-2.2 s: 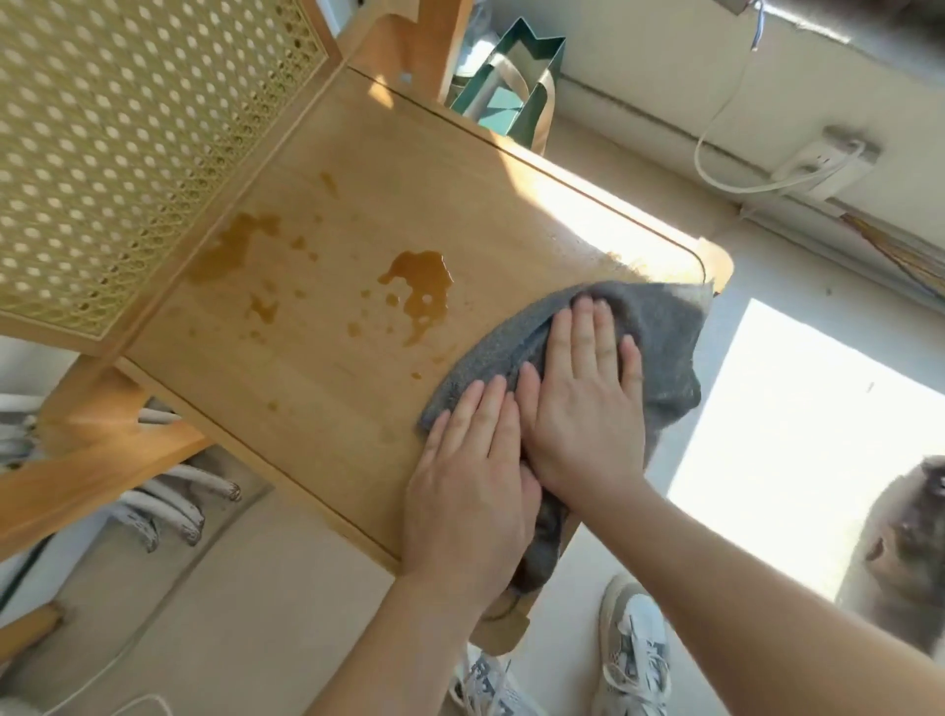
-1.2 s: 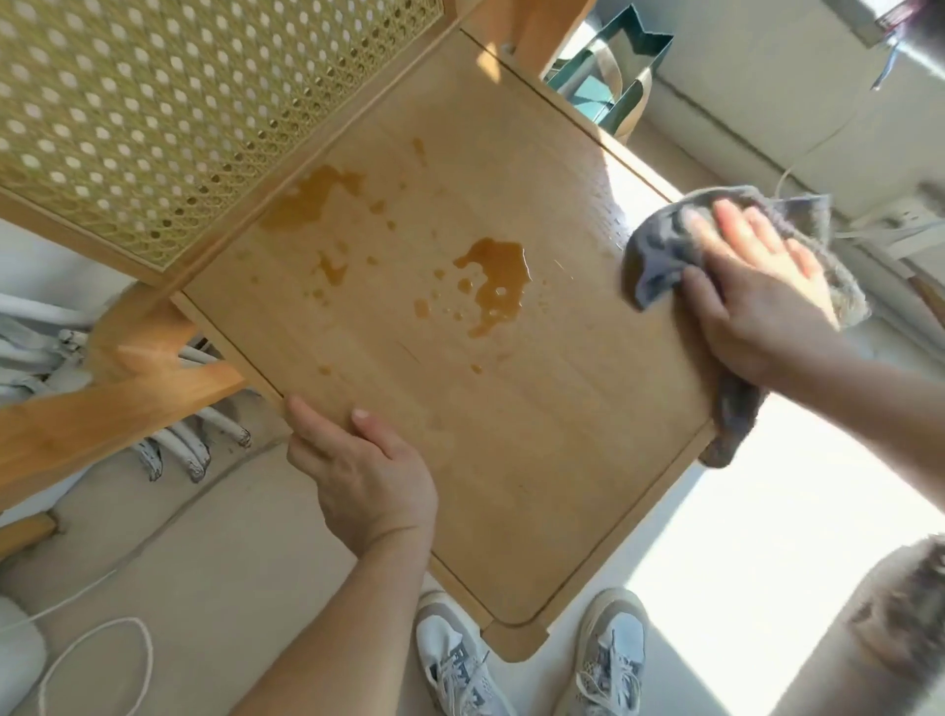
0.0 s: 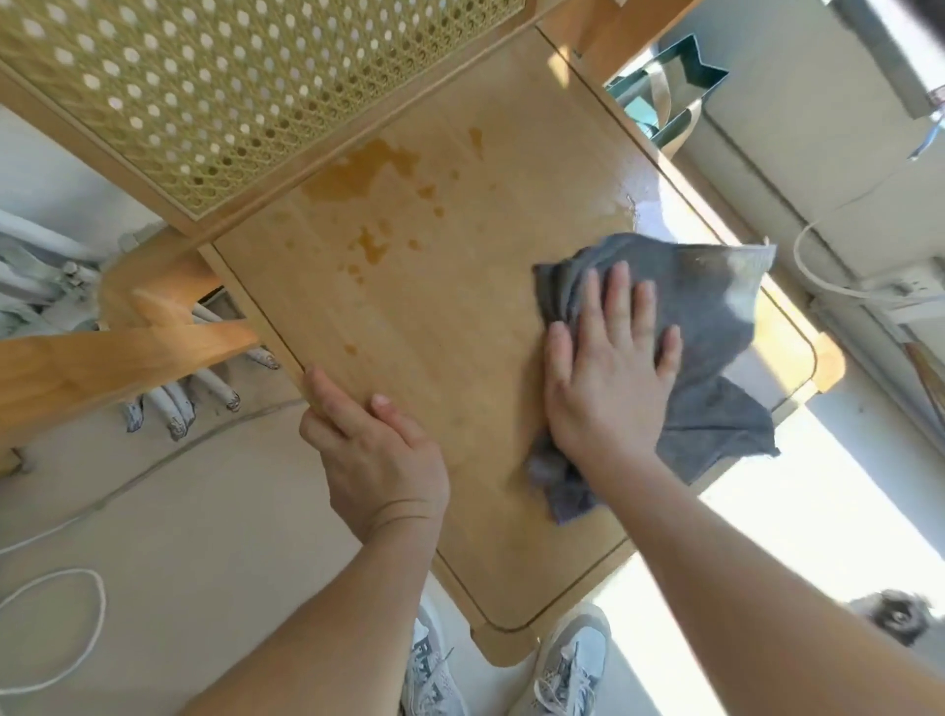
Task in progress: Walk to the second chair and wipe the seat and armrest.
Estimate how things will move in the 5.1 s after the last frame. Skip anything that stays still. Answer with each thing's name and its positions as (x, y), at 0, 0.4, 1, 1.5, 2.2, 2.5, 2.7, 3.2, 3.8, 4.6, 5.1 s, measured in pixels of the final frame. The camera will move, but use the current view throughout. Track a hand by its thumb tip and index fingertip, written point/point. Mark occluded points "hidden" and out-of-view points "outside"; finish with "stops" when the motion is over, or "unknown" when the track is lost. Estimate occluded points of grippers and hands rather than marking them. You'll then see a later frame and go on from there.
gray cleaning cloth: (657, 354) (700, 350) (491, 489) (386, 359) (607, 241) (490, 179) (583, 194) (412, 239) (420, 229) (463, 302) (569, 222)
left hand: (377, 398)/(312, 369) (375, 397)/(310, 368) (421, 466)/(434, 401) (439, 357)/(385, 301) (664, 251)/(689, 194) (568, 157)/(538, 87) (686, 206)/(677, 150) (426, 212)/(372, 156) (444, 201)/(436, 139) (380, 341)/(372, 291) (312, 381)/(311, 393)
right hand: (556, 327)/(587, 272) (660, 338)/(661, 278) (518, 426)/(494, 379) (641, 354)/(649, 293) (639, 360)/(656, 332) (634, 363)/(654, 328) (634, 365)/(653, 323) (633, 364)/(646, 330) (539, 236)/(542, 191) (437, 295)/(429, 226) (498, 240)/(509, 179)

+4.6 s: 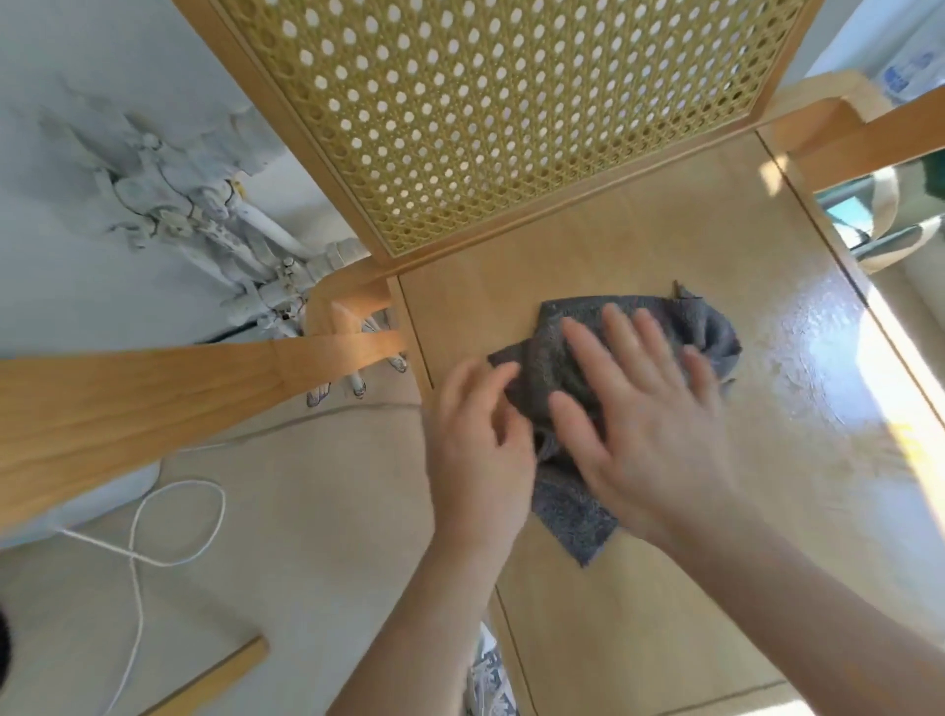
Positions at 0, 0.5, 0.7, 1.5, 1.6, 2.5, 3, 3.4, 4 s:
gray cleaning cloth: (605, 399) (739, 341) (563, 400) (591, 396) (628, 395) (818, 360) (810, 516) (868, 599) (549, 568)
left hand: (514, 407)/(519, 358) (442, 419)/(436, 425) (440, 419)/(432, 421) (441, 420)/(427, 423) (442, 419)/(426, 424) (438, 418)/(420, 420) (440, 415)/(417, 414) (441, 417)/(419, 407) (466, 568)/(459, 550)
right hand: (583, 386)/(591, 317) (654, 339)/(683, 280) (522, 434)/(506, 382) (538, 441)/(531, 376) (595, 445)/(562, 387) (834, 324)/(864, 263) (739, 545)/(747, 467) (772, 575)/(856, 542) (457, 619)/(456, 551)

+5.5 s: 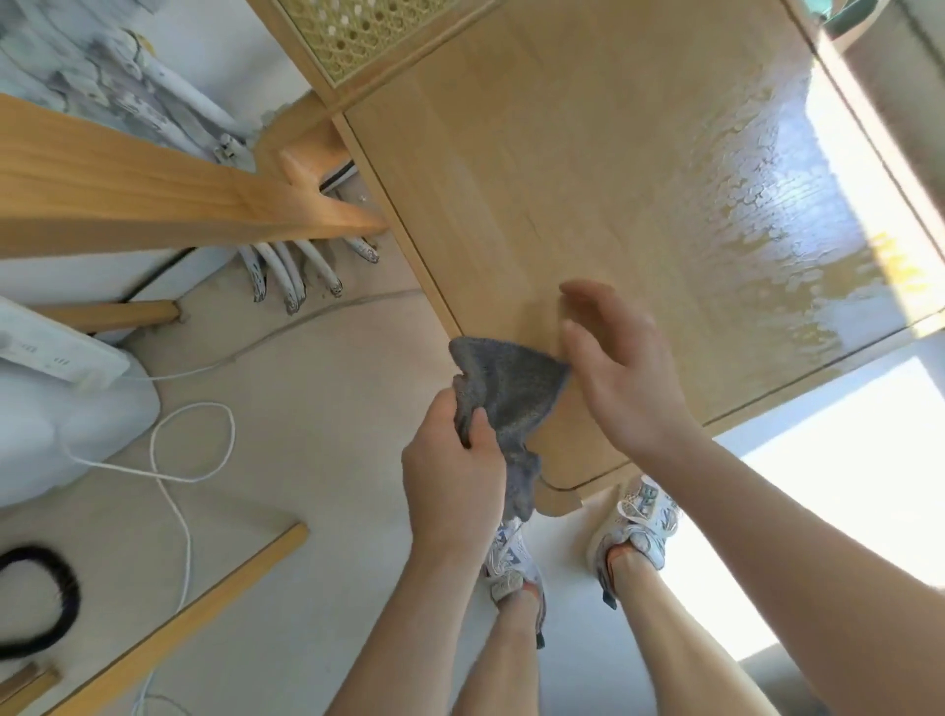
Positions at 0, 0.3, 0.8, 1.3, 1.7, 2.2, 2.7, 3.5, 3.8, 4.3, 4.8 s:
gray cleaning cloth: (505, 402) (552, 376) (765, 301) (799, 265) (830, 201) (814, 161) (857, 229) (598, 453) (593, 484) (651, 399) (648, 342)
left hand: (471, 408)/(483, 411) (518, 339)/(512, 313) (588, 401)/(598, 368) (595, 362)/(596, 310) (708, 249)/(707, 174) (694, 251)/(682, 179) (688, 254)/(674, 177) (516, 379)/(540, 321) (377, 371)/(381, 320) (469, 296)/(485, 325) (600, 445)/(598, 442)
right hand: (565, 316)/(555, 286) (585, 335)/(569, 283) (700, 318)/(761, 255) (727, 282)/(772, 211) (741, 210)/(792, 138) (738, 178)/(765, 98) (815, 250)/(843, 178) (618, 449)/(668, 455) (577, 471)/(608, 438) (585, 418)/(642, 351) (583, 403)/(581, 342)

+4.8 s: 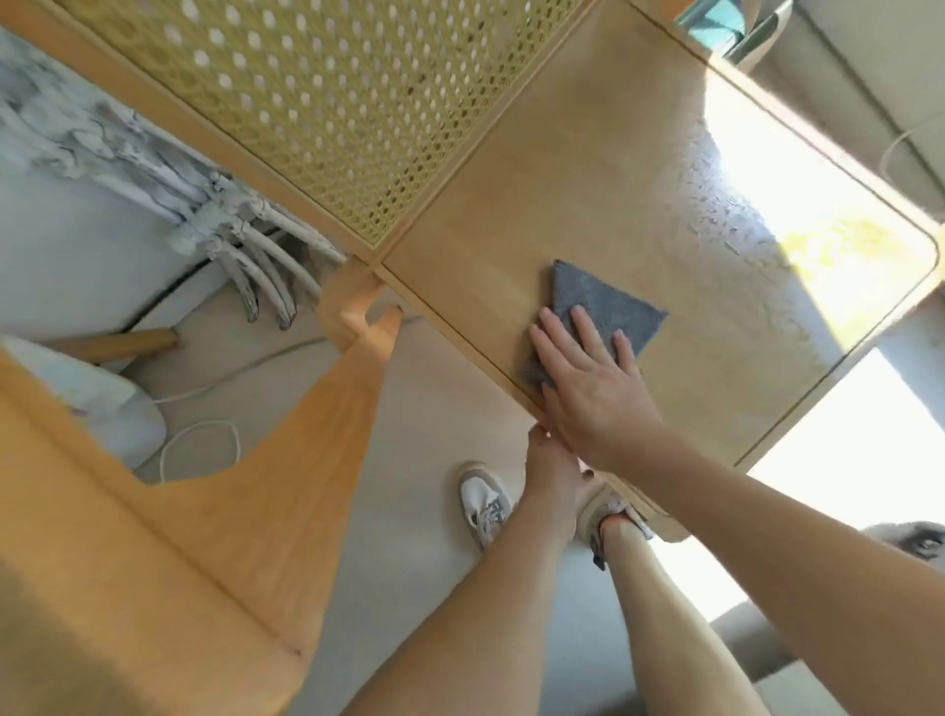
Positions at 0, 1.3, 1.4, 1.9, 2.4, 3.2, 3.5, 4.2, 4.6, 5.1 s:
gray cleaning cloth: (594, 322) outside outside outside outside outside outside outside hidden outside
left hand: (566, 414)/(567, 414) outside outside outside unknown

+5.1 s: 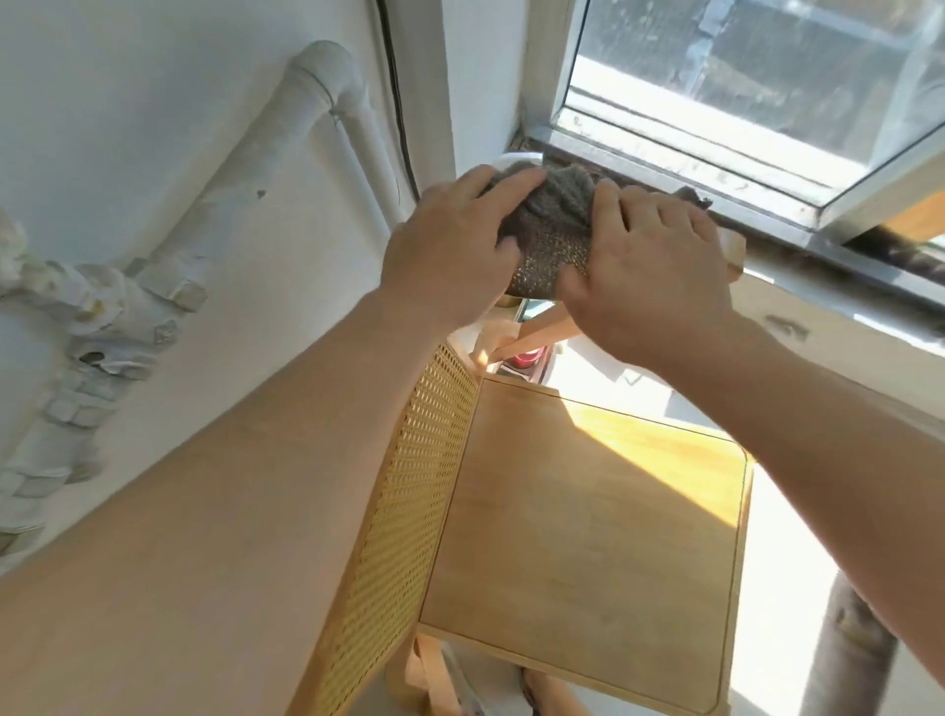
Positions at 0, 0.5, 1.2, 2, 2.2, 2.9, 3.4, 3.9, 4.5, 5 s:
gray cleaning cloth: (561, 229) (616, 234) (543, 228) (446, 259) (475, 387) (438, 397) (470, 355) (454, 371) (431, 423) (440, 450)
left hand: (517, 234)/(538, 159) (577, 252)/(590, 180) (457, 254)/(429, 181) (417, 313)/(396, 262) (417, 313)/(394, 267) (412, 312)/(394, 278) (414, 313)/(393, 276) (414, 316)/(394, 280) stops
right hand: (563, 258)/(614, 177) (639, 254)/(652, 206) (483, 245)/(473, 181) (427, 354)/(456, 325) (467, 382)/(468, 374) (427, 392)/(419, 388) (409, 394)/(416, 358) (423, 401)/(435, 364) (400, 457)/(381, 414) (429, 450)/(433, 423)

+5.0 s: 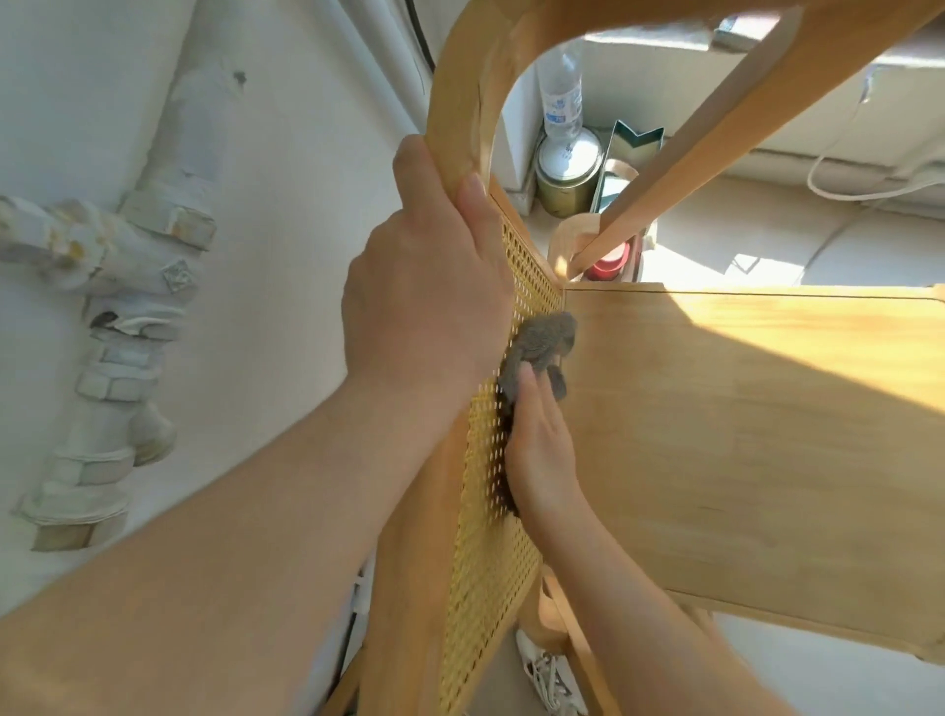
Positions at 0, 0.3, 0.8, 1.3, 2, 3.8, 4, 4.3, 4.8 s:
gray cleaning cloth: (534, 369) (529, 397) (550, 486) (468, 606) (515, 478) hidden hidden hidden (579, 310)
left hand: (464, 167)/(430, 145) (464, 166)/(432, 148) (483, 257)/(416, 147) (464, 361)/(409, 260) (462, 357)/(413, 260) unknown
right hand: (521, 370)/(518, 340) (513, 416)/(502, 380) (539, 451)/(544, 493) (455, 688)/(438, 650) (490, 500)/(506, 448) unknown

